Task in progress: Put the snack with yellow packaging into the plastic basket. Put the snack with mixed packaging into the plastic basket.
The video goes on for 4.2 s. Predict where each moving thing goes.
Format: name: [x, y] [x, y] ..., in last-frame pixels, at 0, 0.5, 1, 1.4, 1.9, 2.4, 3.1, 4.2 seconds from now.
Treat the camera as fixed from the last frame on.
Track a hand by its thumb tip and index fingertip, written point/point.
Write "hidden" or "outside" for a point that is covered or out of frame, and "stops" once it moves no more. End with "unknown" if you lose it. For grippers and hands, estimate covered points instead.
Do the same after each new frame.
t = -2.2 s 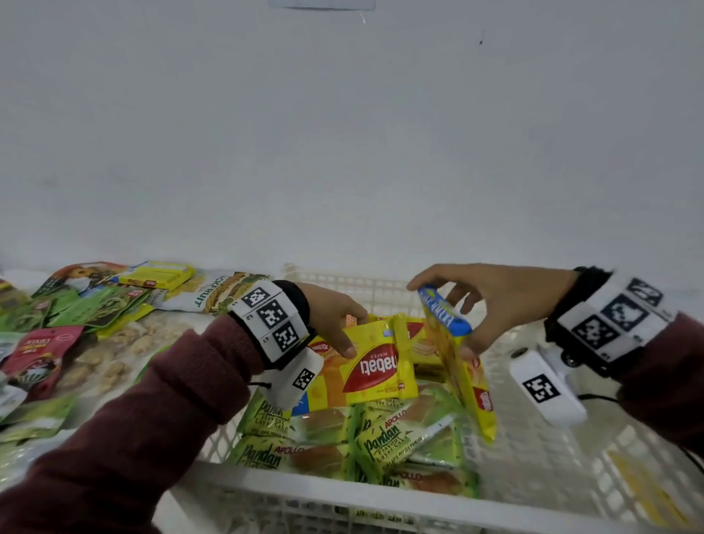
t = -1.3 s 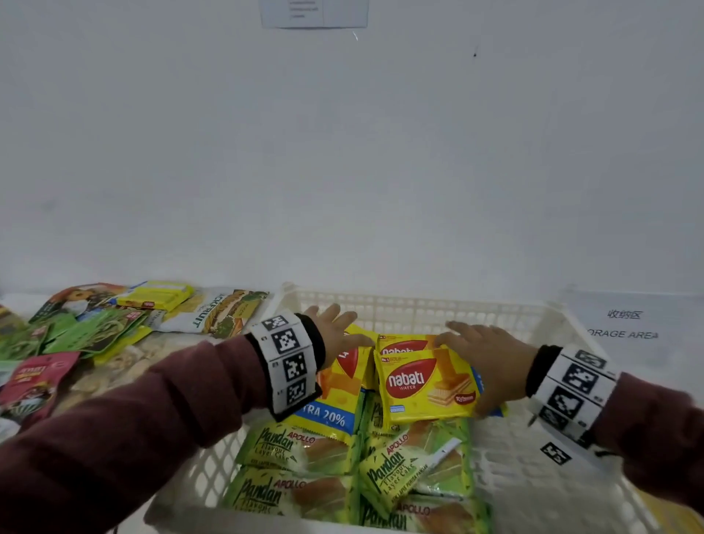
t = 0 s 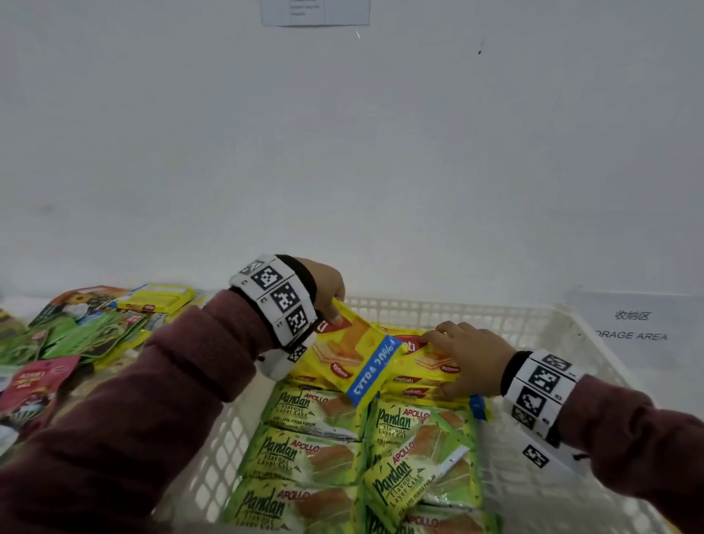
left hand: [339, 318]/[325, 306] [323, 316]/[334, 305] [315, 358]/[350, 318] [317, 354]/[358, 319] [317, 374]/[356, 322] [317, 373]/[355, 321] [326, 380]/[357, 324] outside
right hand: [428, 389]/[414, 331] [434, 389]/[417, 333] [436, 390]/[417, 333] [441, 391]/[421, 327] [434, 473]/[397, 436] [422, 481]/[407, 432] [405, 480]/[370, 436] [24, 391]/[51, 331]

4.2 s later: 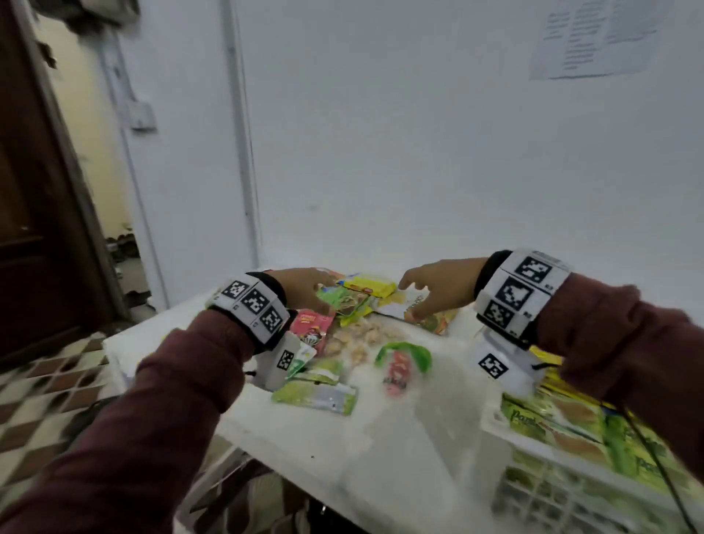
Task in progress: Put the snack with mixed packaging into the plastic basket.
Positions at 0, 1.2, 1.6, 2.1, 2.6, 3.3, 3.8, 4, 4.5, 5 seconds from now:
yellow Nabati wafer pack: hidden [218, 348] [214, 336] [219, 318] [226, 365] [254, 356] [256, 361] [255, 361] [262, 350] [272, 297]
white and red Pop snack packet: hidden [245, 322] [251, 320] [292, 290] [277, 312] [318, 327] [300, 336] [293, 333] [327, 334] [355, 295]
white and green vegetable pouch: hidden [289, 360] [289, 360] [289, 360] [289, 360] [299, 359] [281, 364] [274, 360] [305, 359] [326, 311]
white and green vegetable pouch: hidden [229, 377] [229, 377] [229, 377] [243, 394] [236, 389] [241, 390] [240, 390] [239, 379] [283, 322]
left hand: [329, 311]/[330, 281] [221, 346]/[198, 345] [217, 333]/[211, 330] [227, 307]/[239, 315] [231, 352]/[247, 350] [252, 350]/[274, 344] [256, 352]/[273, 349] [255, 352]/[275, 350] [263, 343]/[290, 332] [277, 287]/[283, 296]
right hand: [398, 312]/[394, 282] [247, 327]/[260, 304] [259, 323]/[263, 312] [285, 290]/[291, 292] [277, 324]/[284, 307] [308, 338]/[322, 339] [303, 345]/[289, 337] [301, 345]/[278, 331] [314, 345]/[320, 340] [330, 293]/[358, 303]

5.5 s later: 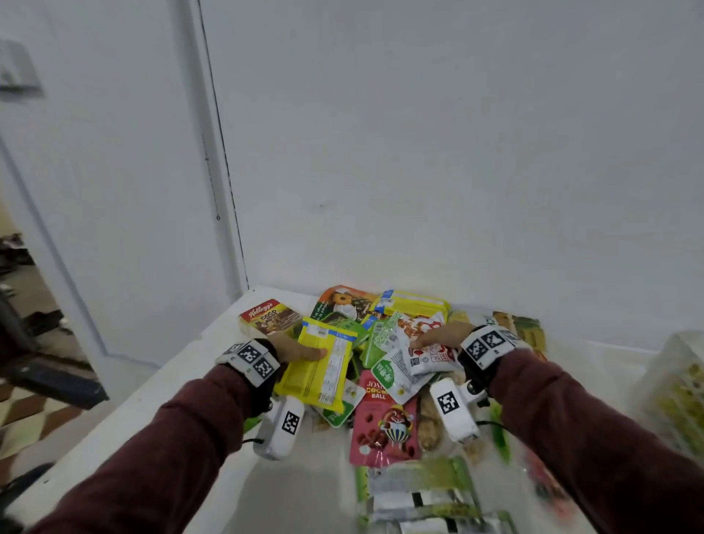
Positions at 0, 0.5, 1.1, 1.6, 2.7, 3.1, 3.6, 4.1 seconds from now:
yellow Nabati wafer pack: [319, 364] [334, 367] [323, 284] [525, 326] outside outside outside outside
white and red Pop snack packet: [427, 342] [424, 358] [513, 333] outside hidden outside hidden hidden
white and green vegetable pouch: [398, 371] [395, 384] [469, 359] outside outside outside outside outside
white and green vegetable pouch: [343, 403] [349, 412] [352, 336] [568, 415] outside outside outside outside
green vegetable snack pouch: [380, 341] hidden hidden [703, 378] hidden hidden hidden hidden
left hand: [334, 351]/[310, 346] [346, 364]/[331, 363] [335, 273]/[329, 280] [524, 304]/[520, 310] outside outside outside outside
right hand: [414, 338]/[433, 331] [408, 353]/[441, 348] [497, 328]/[526, 316] outside outside outside outside outside

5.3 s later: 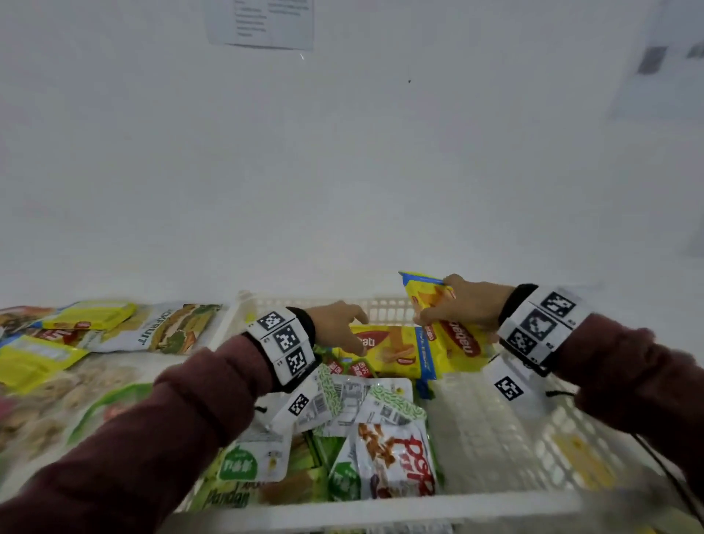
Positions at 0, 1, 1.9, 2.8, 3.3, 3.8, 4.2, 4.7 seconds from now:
yellow Nabati wafer pack: [449, 325] [463, 402] [466, 411] stops
white and green vegetable pouch: [368, 435] [368, 435] [395, 403] [433, 372] [446, 361] [450, 364] [451, 361] [474, 366]
white and green vegetable pouch: [354, 399] [354, 399] [353, 388] [395, 313] [398, 309] [402, 308] [415, 295] [513, 340]
left hand: [369, 349]/[370, 317] [366, 366]/[369, 354] [354, 376]/[358, 362] [371, 319]/[373, 315] [373, 315]/[373, 310] [375, 316]/[377, 311] [386, 299]/[385, 296] [487, 340]/[477, 337]
right hand: [415, 319]/[444, 288] [452, 398]/[462, 376] [407, 394]/[408, 382] [482, 324]/[478, 319] [452, 371]/[453, 355] [460, 365]/[438, 355] [468, 365]/[434, 346] [525, 346]/[543, 338]

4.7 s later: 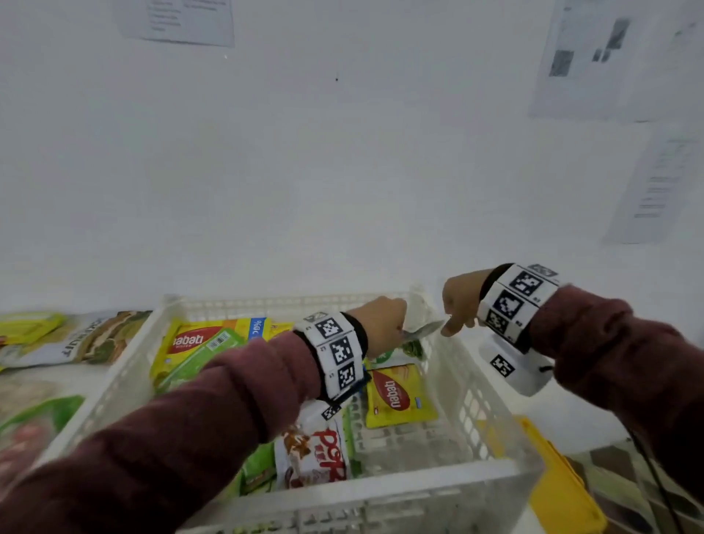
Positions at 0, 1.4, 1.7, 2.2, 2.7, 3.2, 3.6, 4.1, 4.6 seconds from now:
white and green vegetable pouch: hidden [240, 401] [242, 406] [229, 417] [281, 322] [386, 319] [385, 331] [397, 384] [407, 392]
white and green vegetable pouch: [172, 463] [172, 463] [179, 428] [190, 371] [200, 316] [291, 306] [296, 311] [306, 314] [378, 342]
left hand: [405, 329]/[397, 327] [239, 393]/[217, 379] [216, 439]/[188, 419] [192, 393]/[188, 387] [188, 295]/[207, 273] [276, 282]/[304, 278] [282, 282]/[310, 279] [297, 286]/[323, 289] [368, 314]/[385, 308]
right hand: [440, 333]/[458, 325] [307, 371]/[280, 370] [268, 420]/[229, 390] [245, 417]/[227, 395] [300, 279]/[288, 279] [398, 294]/[402, 293] [395, 296]/[393, 287] [382, 348]/[391, 331] [420, 288]/[420, 274]

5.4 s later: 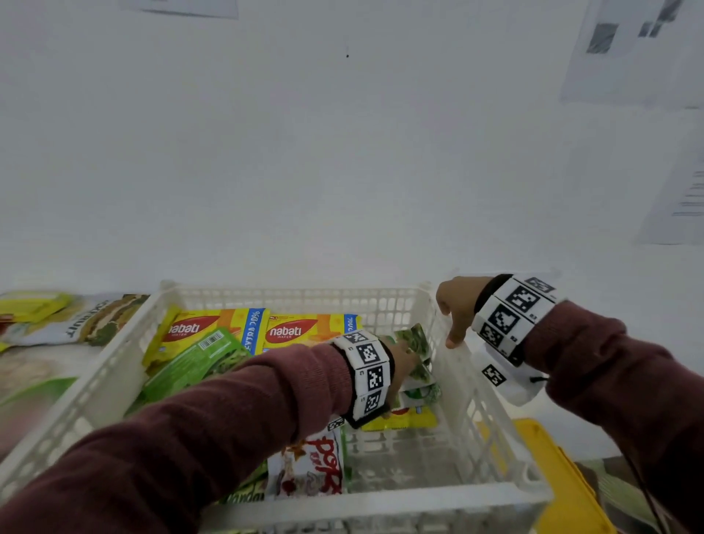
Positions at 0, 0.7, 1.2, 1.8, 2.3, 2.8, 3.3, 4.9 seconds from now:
white and green vegetable pouch: [409, 355] [393, 366] stops
green vegetable snack pouch: [192, 369] [192, 369] [192, 369] [173, 412] [173, 339] [252, 337] [250, 335] [415, 460]
green vegetable snack pouch: [287, 393] [287, 393] [285, 384] [291, 373] [318, 327] [363, 407] [402, 476] hidden
left hand: [388, 407]/[414, 355] [363, 310]/[372, 295] [211, 374]/[244, 344] [196, 388]/[248, 356] [220, 324]/[242, 296] [297, 315]/[314, 299] [291, 315]/[308, 291] [406, 459]/[418, 438]
right hand: [444, 345]/[445, 308] [414, 323]/[416, 300] [269, 399]/[284, 359] [278, 369]/[284, 330] [321, 314]/[310, 294] [399, 443]/[394, 433] [390, 469]/[385, 449] [450, 369]/[461, 335]

